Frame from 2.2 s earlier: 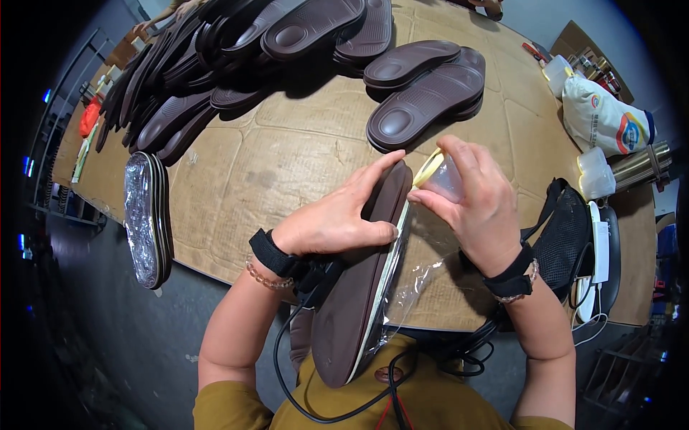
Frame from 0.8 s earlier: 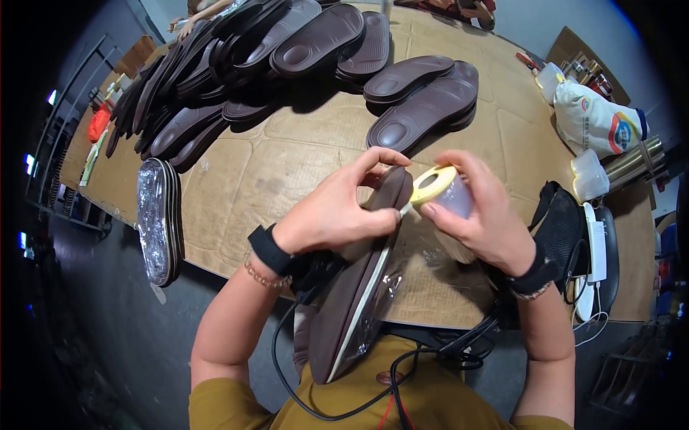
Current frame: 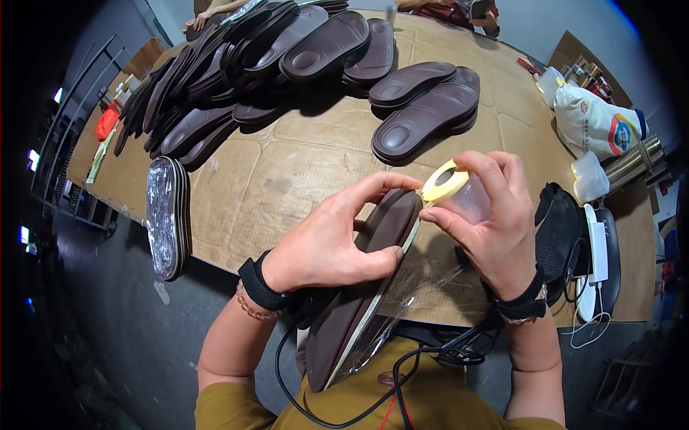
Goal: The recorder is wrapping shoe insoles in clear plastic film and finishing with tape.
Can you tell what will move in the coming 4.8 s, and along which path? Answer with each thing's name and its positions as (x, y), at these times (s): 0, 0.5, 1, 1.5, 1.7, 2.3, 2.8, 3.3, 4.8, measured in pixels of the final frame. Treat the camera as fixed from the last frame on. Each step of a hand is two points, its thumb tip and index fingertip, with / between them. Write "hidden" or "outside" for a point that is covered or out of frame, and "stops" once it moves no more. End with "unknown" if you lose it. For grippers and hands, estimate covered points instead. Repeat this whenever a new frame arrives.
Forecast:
brown shoe insole: (361, 290) (358, 301) (357, 312) (360, 311) (359, 312) (359, 316) (358, 314) (358, 313) (366, 349)
roll of clear film with yellow tape edge: (456, 190) (443, 214) (449, 243) (441, 226) (439, 227) (428, 240) (443, 240) (459, 251) (443, 276)
left hand: (394, 257)/(415, 184) (395, 270)/(398, 212) (379, 317)/(382, 246) (380, 318)/(386, 244) (383, 317)/(386, 246) (387, 324)/(385, 256) (383, 321)/(379, 248) (387, 319)/(378, 247) (383, 373)/(394, 304)
right hand: (428, 215)/(462, 155) (414, 242)/(442, 163) (419, 297)/(433, 203) (417, 266)/(436, 183) (416, 264)/(433, 184) (406, 270)/(420, 198) (420, 276)/(437, 195) (430, 286)/(465, 207) (409, 326)/(439, 217)

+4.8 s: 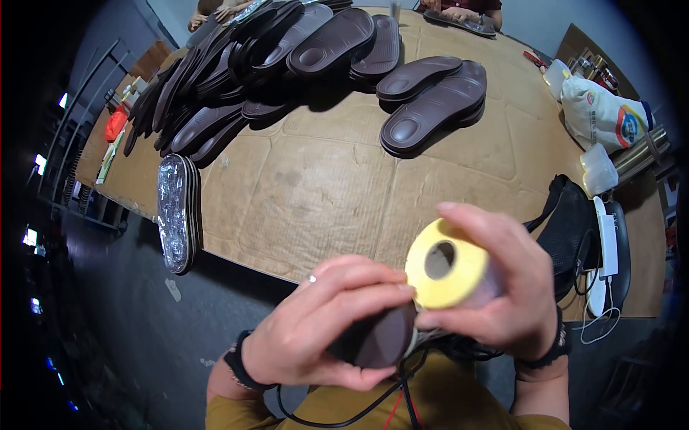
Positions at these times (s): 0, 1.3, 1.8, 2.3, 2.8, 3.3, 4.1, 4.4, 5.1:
brown shoe insole: (377, 339) (381, 273) (382, 277) (382, 284) (382, 288) (421, 260) (380, 203) (365, 183) (367, 167)
roll of clear film with yellow tape edge: (454, 266) (538, 214) (519, 202) (514, 208) (491, 220) (525, 268) (454, 241) (428, 229) (420, 215)
left hand: (394, 364)/(405, 292) (417, 316)/(432, 224) (424, 326)/(439, 230) (424, 331)/(441, 238) (423, 341)/(438, 261) (447, 355)/(481, 323) (411, 286)/(405, 245) (394, 262)/(384, 199) (383, 254)/(383, 190)
right hand: (420, 316)/(450, 206) (471, 281)/(559, 148) (465, 248)/(538, 144) (464, 251)/(538, 152) (452, 256)/(511, 166) (477, 296)/(551, 222) (426, 271)/(466, 202) (415, 258)/(435, 194) (402, 243)/(424, 186)

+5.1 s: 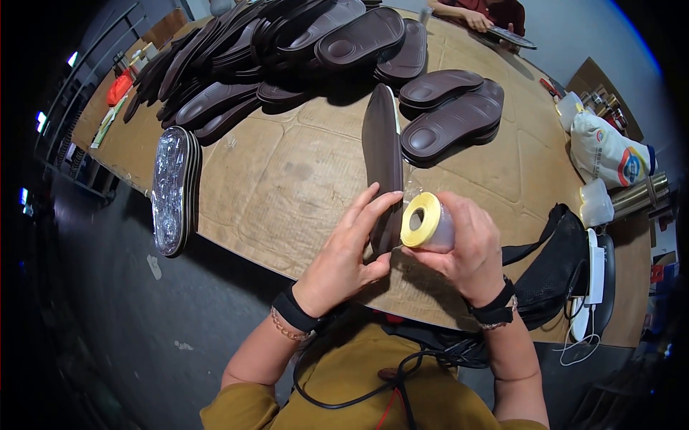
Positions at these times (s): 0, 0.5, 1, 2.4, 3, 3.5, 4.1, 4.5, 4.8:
brown shoe insole: (382, 169) (410, 224) (420, 192) (442, 225) stops
roll of clear film with yellow tape edge: (430, 224) (432, 308) (446, 253) (469, 293) (477, 278) (474, 272) (471, 269) (476, 268) (482, 250)
left hand: (385, 258)/(396, 194) (390, 327)/(409, 281) (398, 276)/(422, 231) (409, 304)/(444, 264) (407, 302)/(443, 258) (409, 303)/(443, 259) (423, 289)/(439, 258) stops
right hand: (407, 249)/(438, 196) (414, 337)/(442, 280) (423, 277)/(457, 228) (447, 317)/(480, 260) (450, 291)/(494, 250) (451, 283)/(490, 244) (451, 286)/(486, 235) (458, 291)/(487, 239) (464, 265)/(497, 227)

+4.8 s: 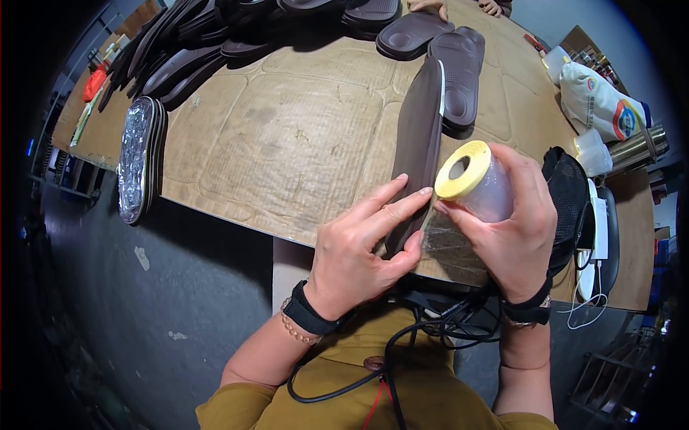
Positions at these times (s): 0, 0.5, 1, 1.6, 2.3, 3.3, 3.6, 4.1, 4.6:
brown shoe insole: (418, 154) (417, 155) (417, 149) (416, 137) (418, 139) (417, 141) (418, 140) (421, 150) (419, 149)
roll of clear film with yellow tape edge: (474, 181) (470, 184) (466, 186) (464, 179) (486, 158) (473, 147) (469, 148) (465, 147) (471, 153)
left hand: (407, 235)/(421, 191) (407, 237)/(423, 191) (412, 222)/(404, 125) (410, 214)/(417, 116) (412, 221)/(419, 126) (416, 224)/(419, 125) (415, 211)/(411, 109) (420, 179)/(408, 114) (421, 183)/(401, 114)
right hand: (453, 202)/(488, 149) (447, 201)/(485, 152) (445, 206)/(486, 154) (446, 216)/(467, 148) (457, 199)/(490, 132) (446, 169)/(485, 120) (444, 169)/(484, 121) (447, 172)/(484, 120) (452, 192)/(475, 118)

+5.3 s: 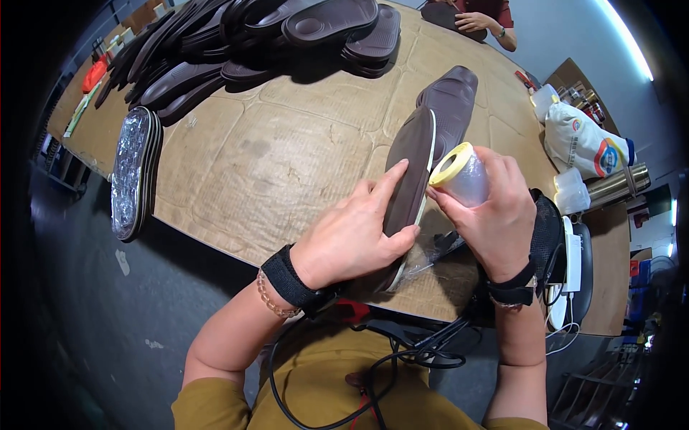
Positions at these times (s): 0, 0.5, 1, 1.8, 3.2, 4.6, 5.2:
roll of clear film with yellow tape edge: (460, 174) (457, 175) (458, 177) (457, 177) (467, 155) (465, 159) (460, 159)
left hand: (408, 232)/(398, 161) (409, 232)/(399, 161) (410, 222)/(396, 164) (417, 200)/(400, 155) (424, 210)/(408, 150) (422, 186)/(431, 123) (417, 210)/(431, 131)
right hand: (438, 192)/(473, 153) (438, 190)/(471, 152) (439, 193)/(474, 154) (441, 194)/(476, 149) (444, 170)/(482, 137) (444, 173)/(481, 148) (442, 176)/(475, 138)

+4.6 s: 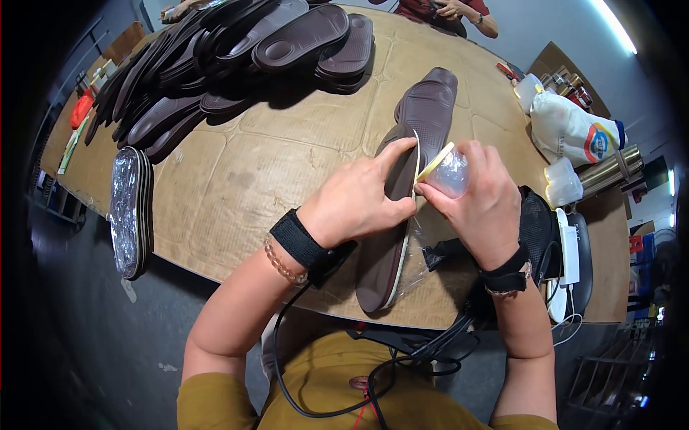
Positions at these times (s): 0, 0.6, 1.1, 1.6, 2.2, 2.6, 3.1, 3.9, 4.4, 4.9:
roll of clear film with yellow tape edge: (445, 171) (440, 172) (441, 173) (448, 165) (446, 164) (442, 163) (444, 163) (443, 155) stops
left hand: (404, 203)/(408, 137) (401, 227)/(409, 145) (400, 207)/(409, 150) (406, 206)/(412, 150) (407, 206)/(412, 149) (406, 193)/(411, 148) (413, 181)/(413, 147) (416, 182)/(415, 148) (415, 181)/(415, 147) (418, 173)/(413, 147)
right hand: (426, 187)/(460, 158) (423, 191)/(453, 149) (426, 192)/(454, 148) (432, 184)/(460, 140) (430, 180)/(457, 141) (429, 180)/(456, 141) (426, 181)/(457, 140) (428, 174)/(456, 126) (427, 171)/(456, 128) (420, 172)/(454, 128)

